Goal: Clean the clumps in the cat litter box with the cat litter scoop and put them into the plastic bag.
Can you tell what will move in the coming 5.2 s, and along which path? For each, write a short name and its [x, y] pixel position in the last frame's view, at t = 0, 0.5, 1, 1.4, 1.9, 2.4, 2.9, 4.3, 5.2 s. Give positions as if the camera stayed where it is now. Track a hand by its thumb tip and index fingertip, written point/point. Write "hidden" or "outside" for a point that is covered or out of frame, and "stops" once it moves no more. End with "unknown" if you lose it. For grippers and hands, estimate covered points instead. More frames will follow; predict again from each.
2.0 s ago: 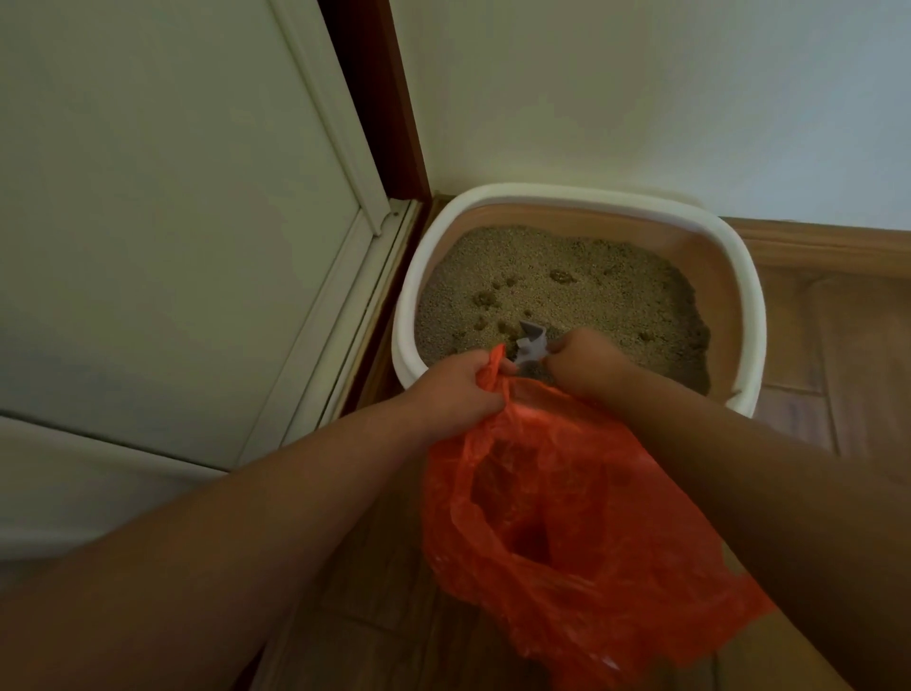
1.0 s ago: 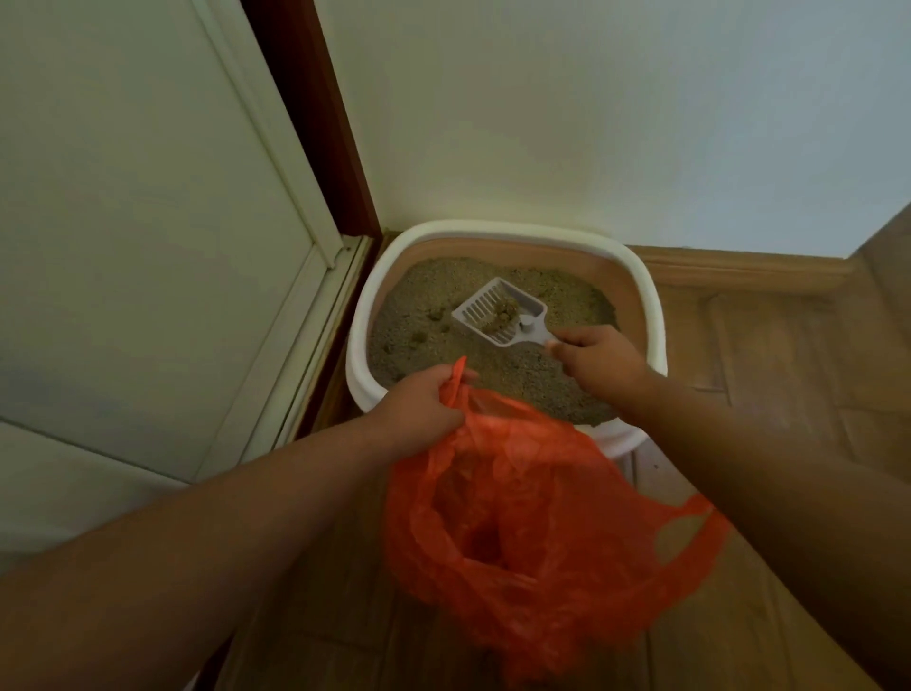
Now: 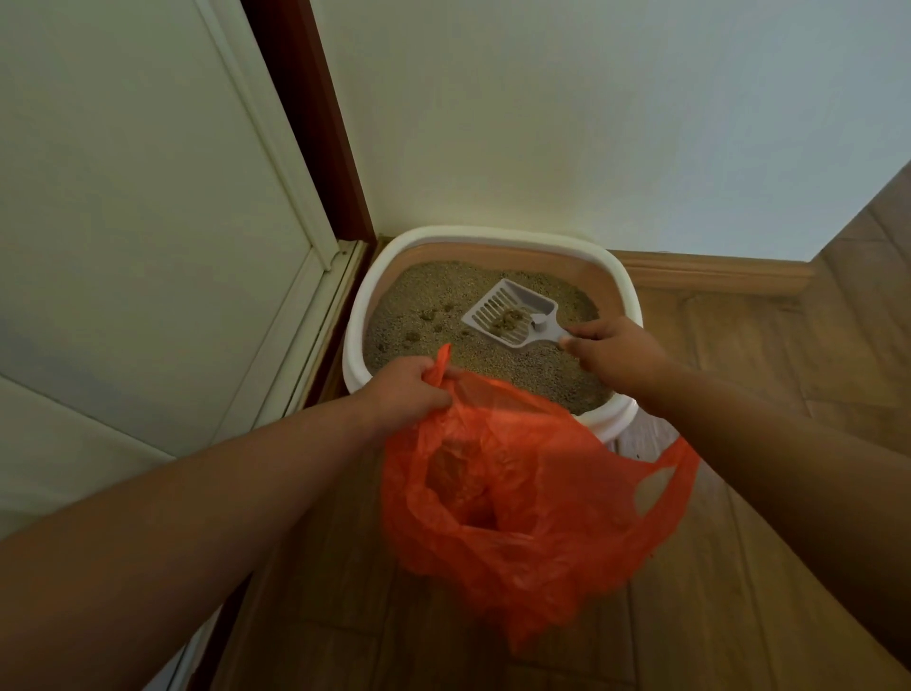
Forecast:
gray slotted litter scoop: [522, 318] [508, 345] [496, 419] [500, 451] [495, 445] [486, 438] [494, 381] [428, 328] [496, 337]
red plastic bag: [515, 496] [510, 493] [513, 496] [509, 499] [508, 505] [508, 501] [503, 508] [485, 495] [496, 504]
left hand: [445, 399]/[463, 375] [437, 409]/[460, 379] [423, 399]/[454, 364] [419, 397]/[451, 363] [422, 401]/[454, 367] [425, 398]/[456, 365] [424, 395]/[451, 369] [431, 397]/[449, 369] [432, 401]/[449, 373]
right hand: [564, 335]/[556, 333] [573, 351]/[554, 343] [551, 392]/[523, 389] [530, 421]/[515, 425] [527, 411]/[524, 417] [524, 404]/[507, 414] [550, 345]/[539, 350] [450, 344]/[442, 349] [540, 353]/[523, 350]

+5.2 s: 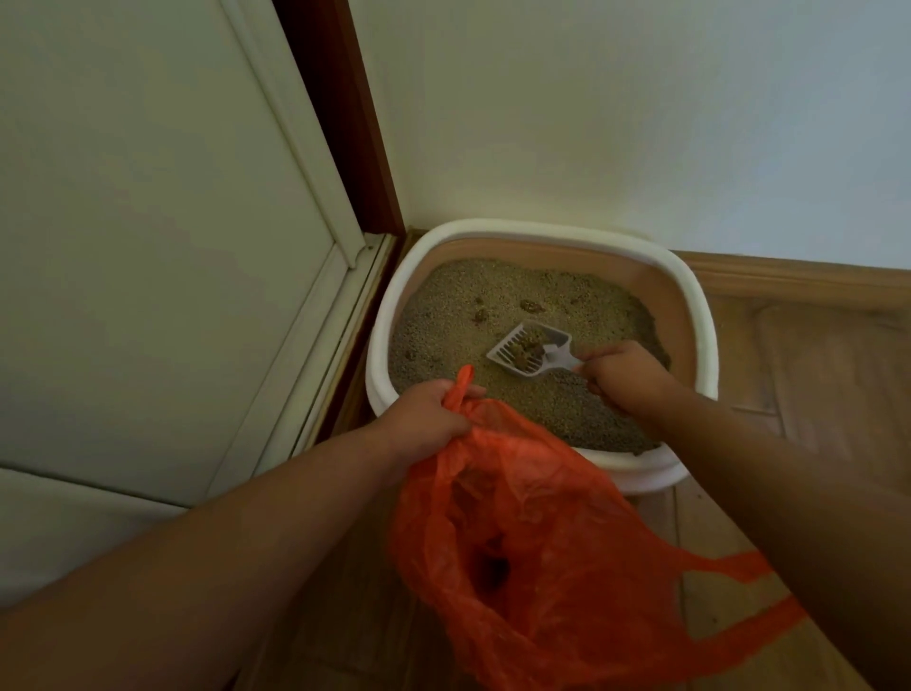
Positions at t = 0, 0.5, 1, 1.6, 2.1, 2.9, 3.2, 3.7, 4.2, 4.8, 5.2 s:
gray slotted litter scoop: [539, 352] [491, 325] [496, 314] [569, 336] [571, 339] [577, 346] [577, 319] [549, 471] [523, 495] [526, 497] [513, 434]
left hand: [466, 429]/[486, 396] [469, 428]/[486, 391] [475, 431]/[490, 395] [454, 426]/[473, 394] [465, 414]/[484, 399] [472, 430]/[491, 379] [463, 434]/[489, 376] [445, 427]/[484, 375] [451, 423]/[486, 367] [452, 422]/[493, 373] [455, 421]/[475, 373]
right hand: [591, 374]/[571, 369] [528, 342]/[523, 355] [539, 355]/[529, 339] [629, 370]/[611, 359] [628, 377]/[609, 370] [640, 385]/[618, 386] [663, 359]/[630, 346] [627, 435]/[594, 437] [565, 461]/[569, 456] [554, 470]/[570, 467] [594, 396]/[569, 406]

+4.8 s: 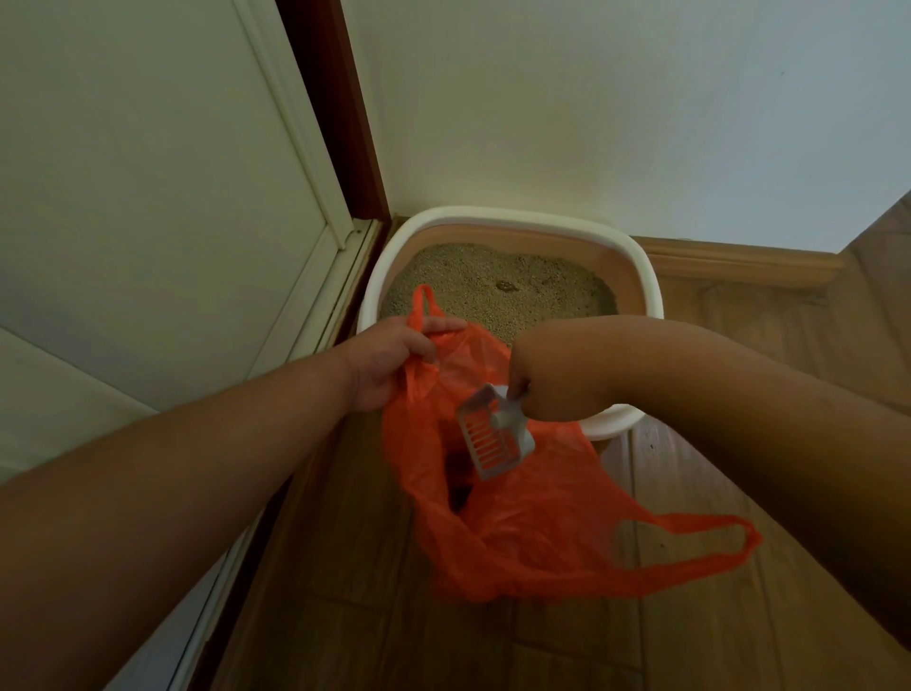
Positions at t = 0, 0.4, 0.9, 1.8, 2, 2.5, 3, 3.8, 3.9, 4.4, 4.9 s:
gray slotted litter scoop: [497, 425] [486, 373] [555, 317] [511, 296] [505, 285] [502, 279] [518, 286] [518, 266] [515, 291] [484, 415] [474, 415]
red plastic bag: [501, 484] [497, 486] [494, 486] [485, 466] [481, 458] [488, 469] [487, 483] [484, 475] [484, 475] [491, 478] [492, 476]
left hand: [435, 371]/[470, 331] [437, 371]/[455, 332] [445, 364]/[461, 340] [441, 363]/[454, 335] [441, 364]/[454, 336] [442, 369]/[456, 341] [442, 365]/[457, 332] [436, 368]/[454, 335] [425, 381]/[455, 338] [432, 367]/[457, 321] [436, 362]/[461, 314]
right hand: [519, 398]/[534, 401] [551, 339]/[532, 348] [595, 328]/[583, 338] [524, 303]/[525, 299] [520, 294]/[516, 295] [540, 305]/[531, 292] [563, 310]/[553, 298] [594, 288]/[571, 279] [596, 302]/[572, 295] [519, 380]/[499, 387] [506, 377]/[502, 393]

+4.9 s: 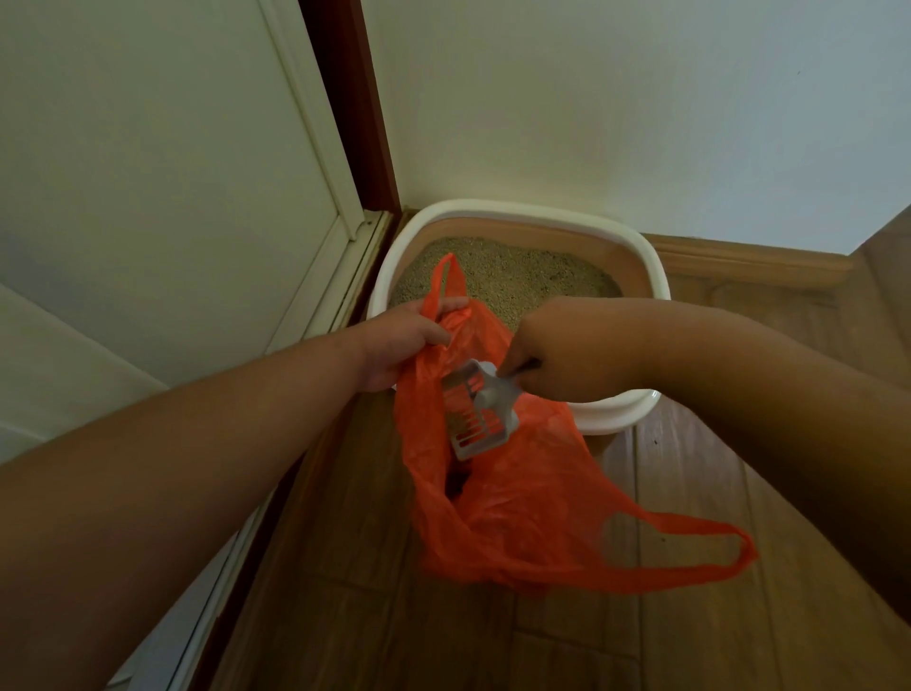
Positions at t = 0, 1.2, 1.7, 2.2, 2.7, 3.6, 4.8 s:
gray slotted litter scoop: [484, 405] [573, 297] [587, 359] [531, 370] [466, 356] [440, 316] [491, 271]
red plastic bag: [498, 466] [475, 486] [467, 493] [467, 492] [456, 477] [451, 465] [458, 475]
left hand: [445, 353]/[471, 306] [450, 370]/[461, 355] [430, 374]/[446, 359] [424, 373]/[434, 362] [402, 370]/[421, 358] stops
right hand: [516, 368]/[511, 384] [604, 294]/[604, 301] [601, 345]/[615, 348] [552, 363]/[545, 373] [483, 353]/[475, 365] [461, 316]/[453, 314] [534, 291]/[522, 281]

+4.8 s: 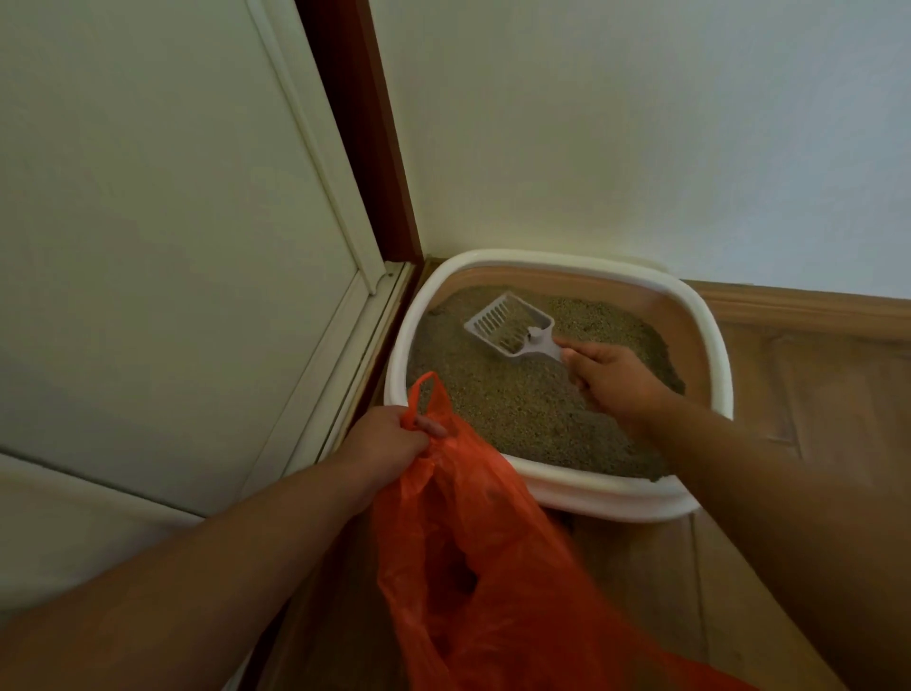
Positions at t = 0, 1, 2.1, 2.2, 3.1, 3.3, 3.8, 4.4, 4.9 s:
gray slotted litter scoop: [520, 331] [468, 336] [489, 346] [498, 349] [459, 378] [465, 375] [448, 356] [514, 345] [594, 357]
red plastic bag: [487, 577] [473, 539] [477, 546] [476, 547] [482, 553] [482, 552] [477, 546] [483, 554] [519, 570]
left hand: [422, 444]/[448, 434] [427, 437]/[450, 428] [426, 440]/[450, 431] [427, 439]/[450, 430] [425, 439]/[451, 432] [426, 437]/[452, 430] [424, 436]/[449, 430] [435, 436]/[460, 428] [501, 439]/[519, 412]
right hand: [570, 353]/[555, 340] [493, 338]/[489, 332] [544, 364]/[524, 354] [553, 364]/[533, 354] [495, 387]/[483, 382] [496, 371]/[486, 376] [482, 352]/[470, 356] [572, 359]/[552, 351] [661, 379]/[635, 369]

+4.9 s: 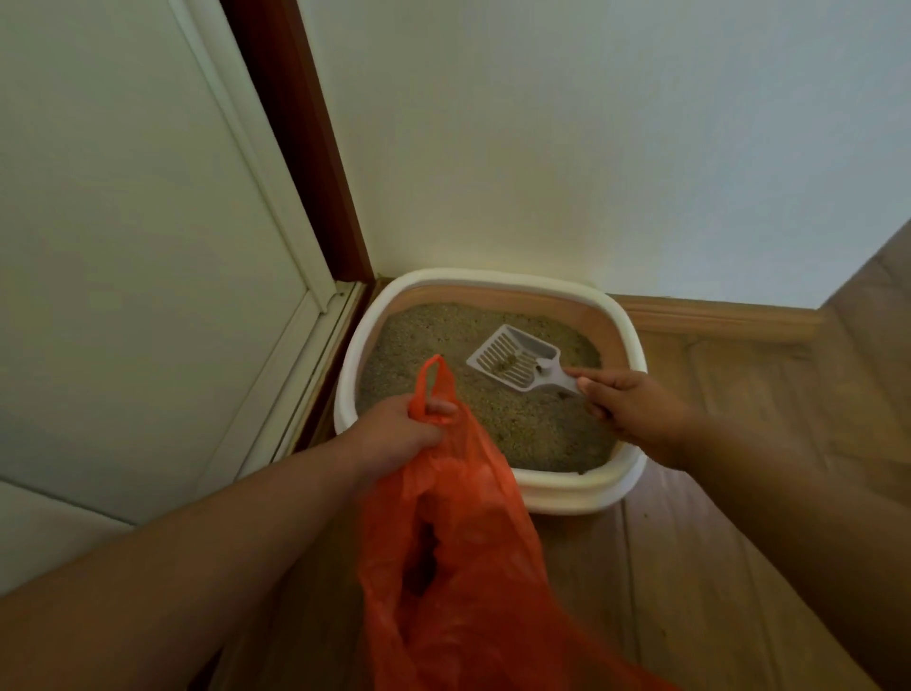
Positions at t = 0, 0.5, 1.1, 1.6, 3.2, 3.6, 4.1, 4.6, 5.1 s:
gray slotted litter scoop: [525, 363] [550, 341] [484, 484] [480, 488] hidden [561, 420] [564, 403] [566, 390] [526, 356]
red plastic bag: [458, 563] [470, 567] [459, 565] [469, 558] [441, 565] [442, 571] [442, 566] [436, 564] [429, 556]
left hand: [440, 442]/[457, 416] [433, 449]/[451, 402] [393, 445]/[438, 389] [392, 436]/[438, 377] [407, 431]/[421, 403] [414, 430]/[426, 401] [416, 434]/[431, 400] [412, 439]/[429, 402] [403, 440]/[421, 410]
right hand: [583, 381]/[562, 373] [622, 366]/[594, 357] [535, 441]/[510, 448] [512, 454]/[526, 470] unknown

